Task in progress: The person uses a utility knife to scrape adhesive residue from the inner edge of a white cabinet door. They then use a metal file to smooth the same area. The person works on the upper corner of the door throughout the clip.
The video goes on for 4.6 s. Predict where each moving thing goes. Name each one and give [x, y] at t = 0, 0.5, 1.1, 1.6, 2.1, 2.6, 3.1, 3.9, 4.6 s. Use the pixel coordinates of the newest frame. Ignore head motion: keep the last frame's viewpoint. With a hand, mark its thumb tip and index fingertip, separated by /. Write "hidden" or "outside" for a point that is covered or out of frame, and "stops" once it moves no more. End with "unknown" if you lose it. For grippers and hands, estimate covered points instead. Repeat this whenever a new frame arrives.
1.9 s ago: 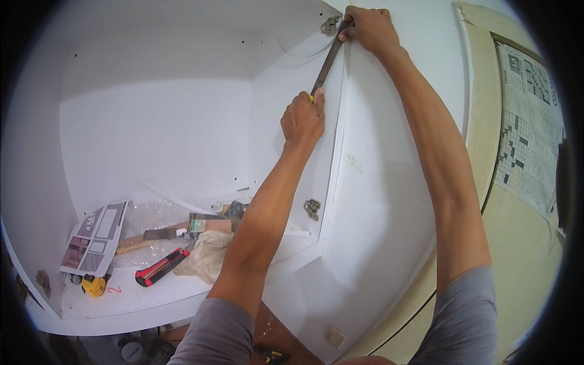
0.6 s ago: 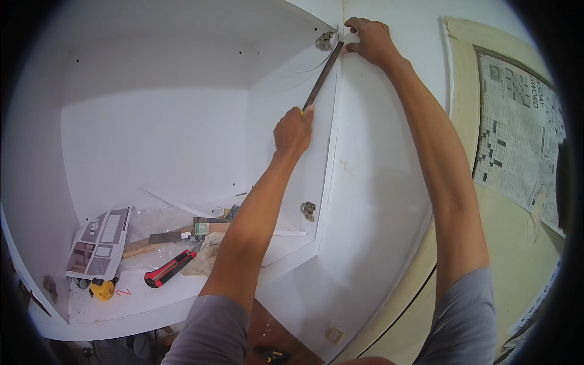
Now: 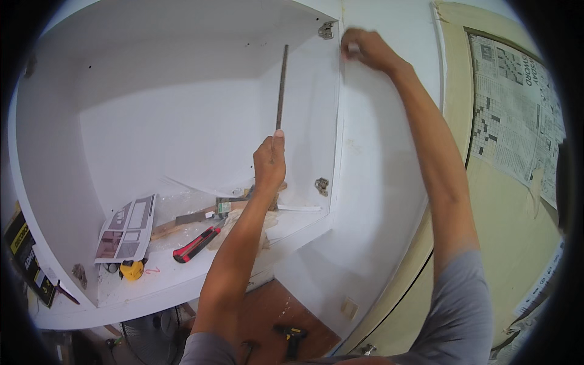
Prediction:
metal file with black and yellow handle: [281, 102] [251, 179] [250, 189] [248, 188] [246, 187] [245, 187] [247, 187] [257, 185] [300, 179]
left hand: [279, 133]/[279, 153] [248, 190]/[261, 215] [248, 197]/[259, 221] [245, 199]/[257, 221] [244, 198]/[257, 220] [244, 198]/[257, 221] [246, 199]/[259, 222] [256, 200]/[268, 222] [297, 194]/[302, 208]
right hand: [347, 55]/[343, 48] [340, 64]/[341, 40] [337, 56]/[335, 40] [335, 47]/[338, 30] [336, 42]/[333, 30] [336, 50]/[339, 34] [338, 52]/[338, 38] [339, 116]/[340, 98] [347, 136]/[341, 111]

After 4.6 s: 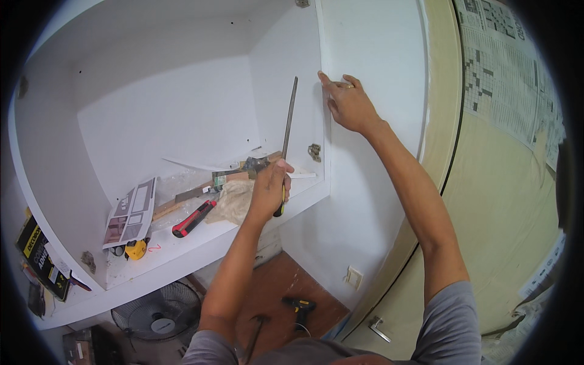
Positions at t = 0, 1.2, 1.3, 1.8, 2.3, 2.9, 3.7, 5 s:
metal file with black and yellow handle: [286, 146] [369, 76] [371, 79] [340, 53] [353, 67] [351, 73] [377, 90] [344, 67]
left hand: [282, 161]/[291, 175] [378, 103]/[369, 105] [340, 66]/[337, 75] [320, 29]/[315, 25] [321, 31]/[314, 25] [321, 32]/[315, 27] [302, 36]/[307, 37] [312, 44]/[304, 34]
right hand: [331, 100]/[323, 76] [358, 58]/[357, 54] [360, 61]/[358, 55] [338, 56]/[343, 54] [367, 88]/[367, 68] [365, 102]/[360, 78] [371, 129]/[383, 102] [348, 82]/[349, 70]

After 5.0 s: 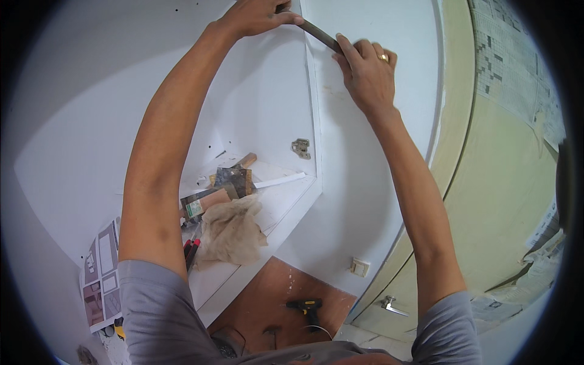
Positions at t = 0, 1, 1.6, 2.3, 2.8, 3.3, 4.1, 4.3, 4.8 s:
metal file with black and yellow handle: [330, 42] [302, 12] [303, 12] [304, 17] [309, 9] [306, 24] stops
left hand: [287, 17]/[275, 6] outside outside/[269, 1] outside outside/[272, 0] [280, 6]/[273, 11] [279, 6]/[274, 3] [276, 4]/[273, 1] [280, 9]/[276, 5]
right hand: [339, 60]/[340, 45] [360, 38]/[352, 22] [360, 30]/[354, 20] [347, 48]/[343, 38] [363, 26]/[357, 17] [357, 52]/[351, 40] [370, 57]/[360, 43] [363, 59]/[354, 46] [363, 58]/[355, 47]

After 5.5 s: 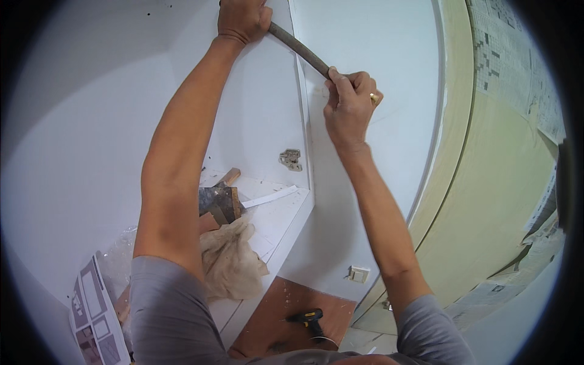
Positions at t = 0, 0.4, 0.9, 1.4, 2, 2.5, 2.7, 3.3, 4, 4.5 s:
metal file with black and yellow handle: [287, 39] [297, 48] [286, 60] [298, 52] [298, 55] [295, 68] [290, 76] [297, 75] [299, 81] [303, 96]
left hand: [260, 5]/[256, 0] [264, 17]/[260, 12] [259, 28]/[255, 24] [275, 18]/[273, 12] [267, 27]/[264, 21] [262, 35]/[259, 30] [266, 35]/[262, 30] [271, 43]/[267, 37] [268, 47]/[265, 45] [274, 64]/[269, 59]
right hand: [335, 83]/[330, 74] [350, 85]/[347, 77] [326, 109]/[325, 100] [345, 103]/[342, 97] [347, 102]/[346, 94] [347, 118]/[340, 105] [335, 125]/[330, 113] [350, 126]/[344, 113] [347, 128]/[345, 118] [355, 144]/[349, 133]

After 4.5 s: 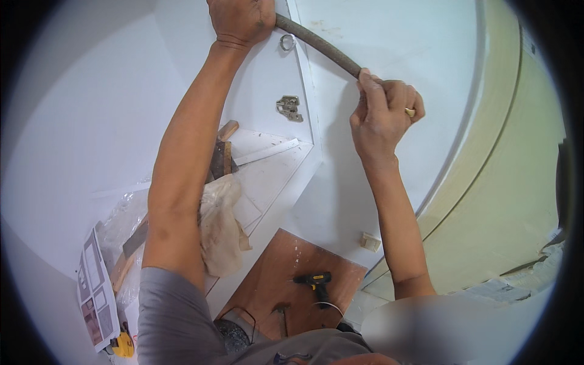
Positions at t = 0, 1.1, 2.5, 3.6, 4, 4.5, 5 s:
metal file with black and yellow handle: [299, 31] [299, 27] [291, 47] [299, 57] [286, 77] [300, 59] [278, 95]
left hand: [262, 0]/outside outside [257, 24]/[254, 21] [264, 24]/[259, 19] [254, 47]/[253, 43] [267, 26]/[263, 19] [251, 58]/[252, 52]
right hand: [370, 91]/[361, 76] [371, 87]/[363, 67] [357, 99]/[353, 84] [352, 112]/[350, 95] [344, 125]/[337, 111] [355, 112]/[352, 98] [326, 138]/[321, 127]

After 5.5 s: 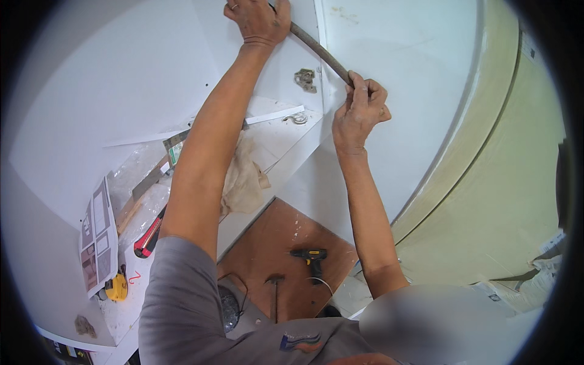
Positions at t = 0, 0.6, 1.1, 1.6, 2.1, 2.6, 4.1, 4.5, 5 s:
metal file with black and yellow handle: [301, 35] [305, 38] [307, 46] [309, 29] [299, 35] [299, 46] [296, 54] [301, 54] [300, 55]
left hand: outside outside [260, 4]/[254, 5] outside outside [249, 1]/[247, 2] outside [263, 0]/outside outside
right hand: [348, 89]/[348, 73] [360, 99]/[358, 83] [359, 102]/[355, 86] [376, 84]/[368, 64] [359, 96]/[352, 76] [357, 105]/[350, 87] [338, 117]/[333, 103] stops

